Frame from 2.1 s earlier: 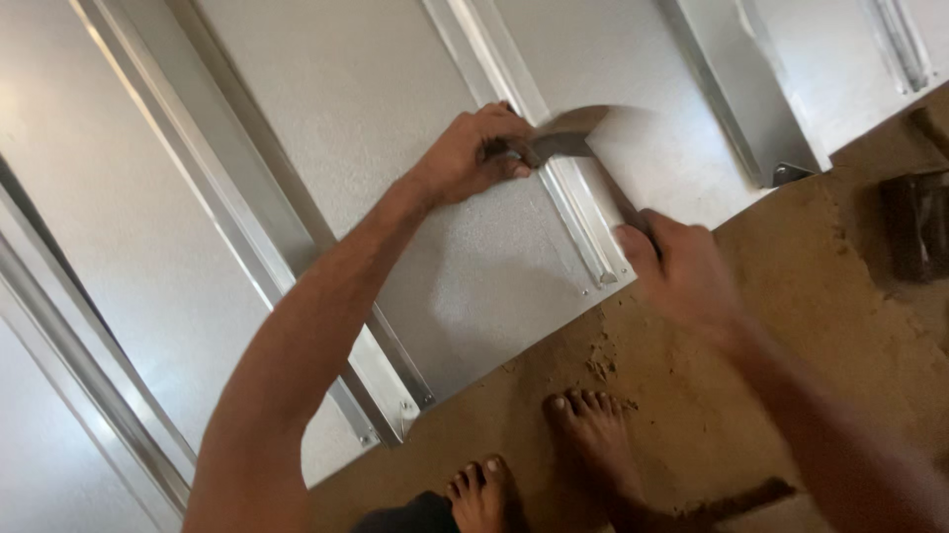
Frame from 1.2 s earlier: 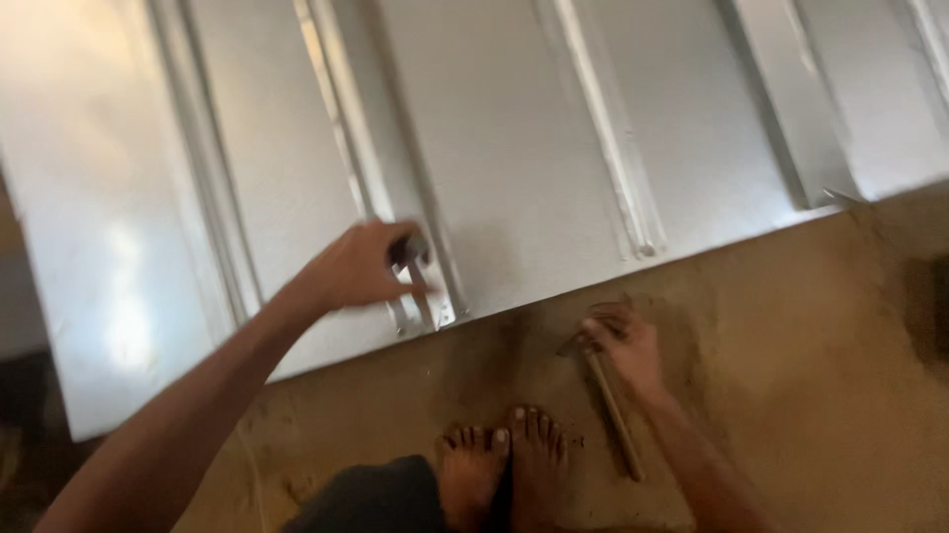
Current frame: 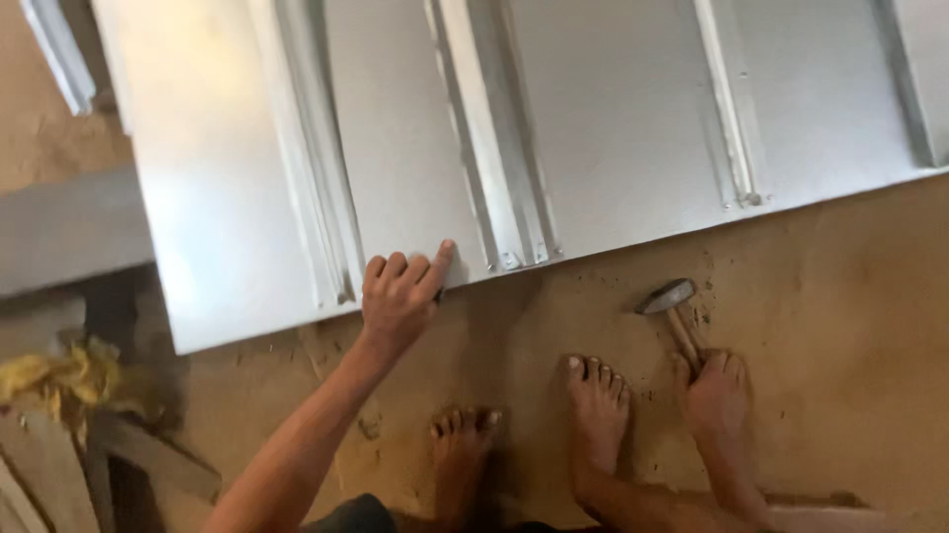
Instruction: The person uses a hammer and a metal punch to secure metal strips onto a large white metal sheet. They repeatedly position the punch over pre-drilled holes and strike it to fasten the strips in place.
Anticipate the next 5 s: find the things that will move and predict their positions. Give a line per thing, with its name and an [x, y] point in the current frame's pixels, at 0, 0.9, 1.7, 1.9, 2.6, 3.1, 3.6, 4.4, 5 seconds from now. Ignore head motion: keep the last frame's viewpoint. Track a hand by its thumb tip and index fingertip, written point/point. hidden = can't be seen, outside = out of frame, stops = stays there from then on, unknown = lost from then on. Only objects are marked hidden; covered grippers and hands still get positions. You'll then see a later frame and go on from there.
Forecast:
hammer with wooden handle: [682, 335] [740, 64] [612, 192] [687, 365] [620, 358] [620, 358] [655, 378] [583, 158] [543, 269]
metal punch: [437, 295] [522, 112] [475, 115] [487, 111] [338, 308] [380, 235] [340, 324] [473, 135] [471, 136]
large metal sheet with strips: [549, 118] [534, 128] [534, 128] [534, 128] [548, 110] [478, 163] [539, 128] [487, 137] [487, 137]
left hand: [424, 275]/[449, 240] [533, 122]/[530, 103] [484, 107]/[481, 86] [499, 108]/[487, 77] [329, 288]/[342, 254] [289, 274]/[281, 234] [321, 300]/[347, 261] [478, 157]/[489, 135] [479, 159]/[492, 132]
right hand: [680, 351]/[722, 353] [677, 160]/[666, 196] [632, 259]/[642, 270] [699, 382]/[707, 386] [486, 244]/[495, 223] [480, 194]/[493, 180] [674, 416]/[686, 430] [557, 222]/[575, 244] [573, 266]/[598, 260]

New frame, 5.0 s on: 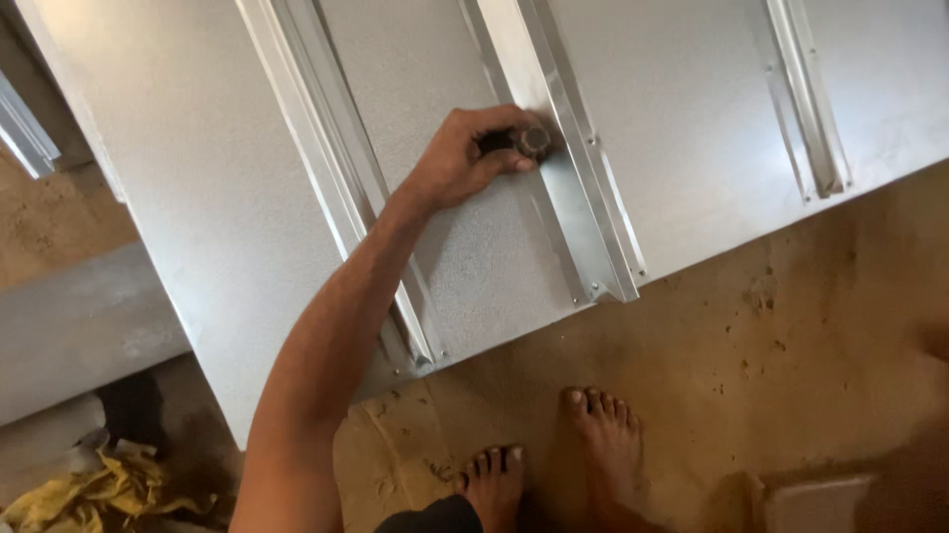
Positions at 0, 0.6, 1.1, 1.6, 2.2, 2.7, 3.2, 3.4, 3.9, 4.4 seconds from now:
hammer with wooden handle: [615, 279] [575, 348] [575, 348] [575, 348] [580, 381] [550, 422] [550, 422] [575, 407] [608, 388] [385, 229]
metal punch: [517, 141] [490, 92] [453, 218] [411, 361] [390, 368] [406, 368] [425, 368] [411, 356] [384, 333] [342, 118]
large metal sheet with strips: [564, 148] [564, 148] [594, 24] [519, 143] [552, 120] [502, 171] [523, 159] [478, 143] [547, 122] [547, 122]
left hand: [529, 166]/[542, 134] [493, 89]/[499, 73] [367, 337]/[388, 295] [390, 351]/[395, 313] [382, 337]/[398, 308] [413, 380]/[414, 343] [404, 362]/[397, 338] [433, 410]/[436, 381] [403, 339]/[395, 286] [355, 138]/[363, 118]
right hand: [673, 282]/[688, 268] [685, 336]/[678, 324] [471, 292]/[490, 256] [395, 265]/[406, 235] [560, 378]/[572, 364] [455, 308]/[456, 300] [402, 273]/[417, 250] [431, 276]/[450, 249] [623, 413]/[637, 427] [485, 251]/[503, 273]

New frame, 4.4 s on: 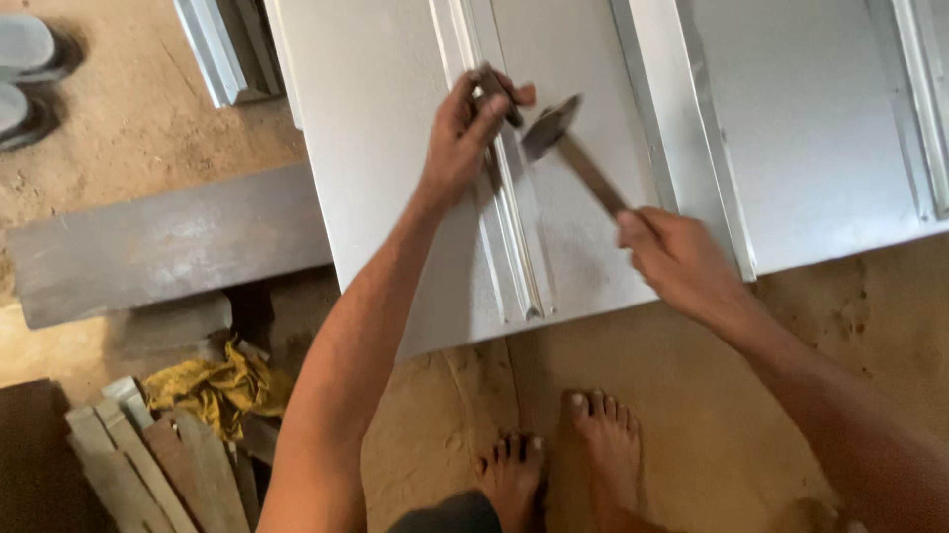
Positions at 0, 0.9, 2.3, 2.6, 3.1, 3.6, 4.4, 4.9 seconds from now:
hammer with wooden handle: [587, 170] [813, 245] [680, 419] [656, 394] [509, 211] [541, 181] [513, 172] [601, 164]
metal punch: [498, 96] [485, 91] [484, 344] [447, 336] [380, 134] [456, 141] [431, 154] [454, 145]
large metal sheet with strips: [652, 133] [652, 133] [643, 165] [692, 119] [744, 28] stops
left hand: [507, 115]/[514, 99] [493, 102]/[499, 89] [478, 320]/[485, 282] [428, 309]/[455, 286] [410, 139]/[417, 119] [463, 172]/[474, 158] [462, 149]/[471, 138] [457, 156]/[468, 137]
right hand: [622, 227]/[626, 254] [704, 256]/[687, 271] [586, 333]/[609, 311] [674, 430]/[692, 426] [547, 264]/[554, 275] [578, 260]/[581, 258] [573, 259]/[585, 262] [586, 226]/[589, 246]

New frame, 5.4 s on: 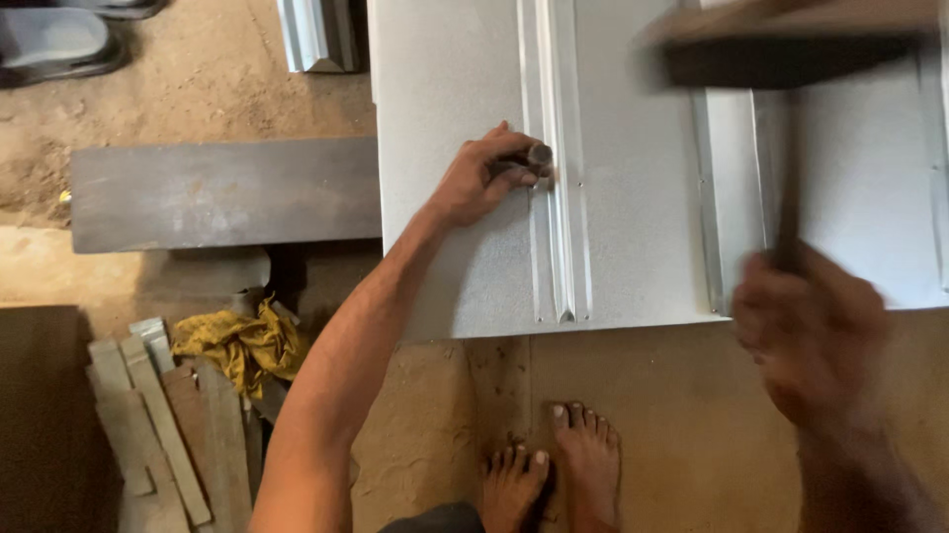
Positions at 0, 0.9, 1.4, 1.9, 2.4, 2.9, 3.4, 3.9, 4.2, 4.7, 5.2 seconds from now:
hammer with wooden handle: [789, 141] [849, 524] outside [948, 433] stops
metal punch: [523, 158] [474, 104] [835, 138] [887, 194] [887, 280] [840, 340] hidden hidden hidden hidden hidden
large metal sheet with strips: [682, 148] [682, 148] [682, 148] outside outside [921, 113] outside [868, 157] [879, 159] [849, 175] [826, 177]
left hand: [523, 172]/[543, 158] [487, 109]/[487, 97] [848, 185]/[803, 163] [910, 185]/[884, 192] [905, 282]/[886, 286] [846, 362]/[838, 341] [808, 330]/[836, 290] [799, 355]/[816, 322] [836, 364]/[848, 326] [808, 347]/[802, 287] [794, 357]/[794, 319]
right hand: [744, 281]/[711, 304] [765, 444]/[753, 453] outside [910, 296]/[915, 285] [887, 247]/[883, 231] outside outside outside outside outside outside

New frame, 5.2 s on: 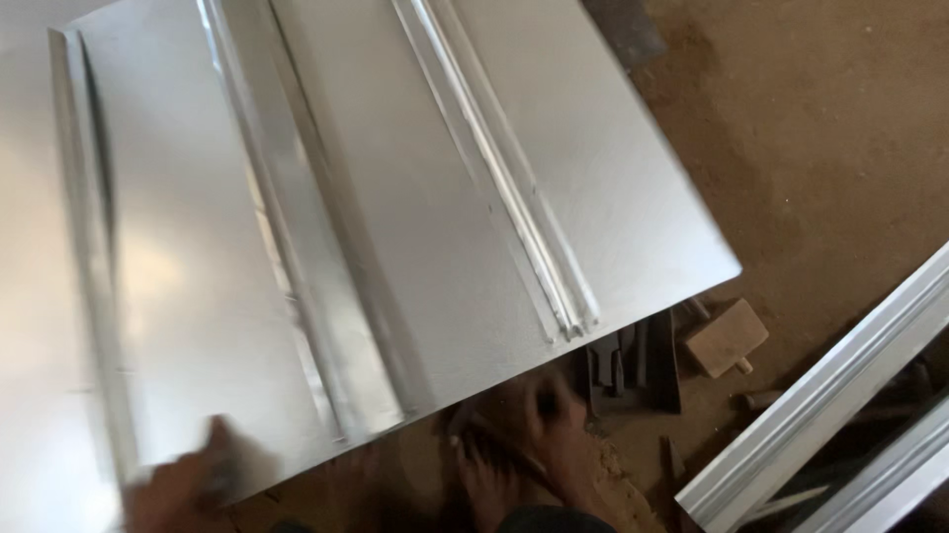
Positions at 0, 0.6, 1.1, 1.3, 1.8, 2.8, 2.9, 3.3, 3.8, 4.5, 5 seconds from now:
hammer with wooden handle: [501, 444] [502, 438] [608, 264] [533, 127] [558, 77] [579, 176] [645, 328] [518, 432] [518, 432] hidden hidden
metal punch: hidden hidden [437, 57] [475, 38] [494, 83] [466, 31] [471, 30] [369, 213] hidden hidden [282, 469]
large metal sheet with strips: [311, 222] [274, 204] [316, 194] [316, 194] [316, 194] [316, 194] [316, 194] [316, 194] [285, 225] [370, 238] [331, 249]
left hand: [229, 453]/[204, 418] [295, 438]/[286, 410] [438, 70]/[444, 53] [483, 37]/[488, 24] [502, 99]/[511, 74] [474, 39]/[476, 25] [477, 41]/[478, 30] [390, 238]/[387, 234] [302, 446]/[296, 411] [196, 488]/[175, 420] [278, 474]/[272, 413]
right hand: [524, 378]/[538, 361] [542, 431]/[553, 419] [634, 341]/[639, 346] [564, 195]/[569, 210] [605, 158]/[608, 188] [603, 263]/[611, 265] [631, 360]/[640, 353] [598, 420]/[595, 411] [497, 334]/[504, 320] [525, 321]/[532, 304] [508, 384]/[521, 360]

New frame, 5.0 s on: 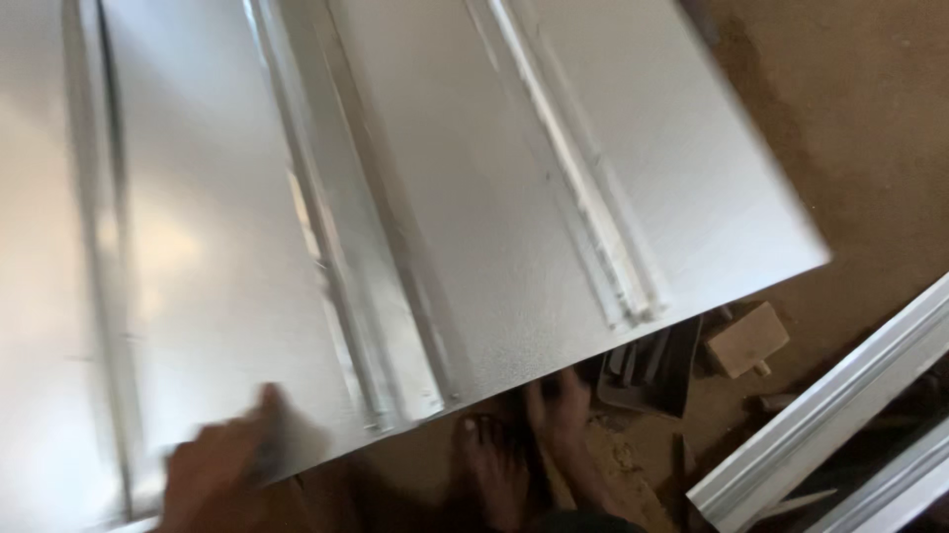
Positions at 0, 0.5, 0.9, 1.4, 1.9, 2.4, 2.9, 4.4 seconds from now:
hammer with wooden handle: hidden [613, 440] [655, 6] [573, 68] [628, 81] [525, 116] [545, 448] hidden
metal punch: [273, 444] [257, 214] [501, 50] [508, 65] [510, 66] [479, 21] [433, 55] [219, 465]
large metal sheet with strips: [341, 207] [306, 161] [306, 161] [306, 161] [306, 161] [306, 161] [306, 161] [282, 251]
left hand: [269, 450]/[265, 382] [320, 232]/[313, 213] [515, 76]/[528, 51] [520, 87]/[534, 63] [522, 83]/[537, 61] [490, 2]/[498, 5] [459, 55]/[455, 70] [206, 455]/[216, 382]
right hand: [523, 367]/[538, 343] [611, 445]/[619, 432] [638, 80]/[612, 108] [603, 111]/[598, 144] [579, 112]/[580, 141] [560, 195]/[568, 208] [604, 429]/[602, 423] [510, 383]/[532, 363]

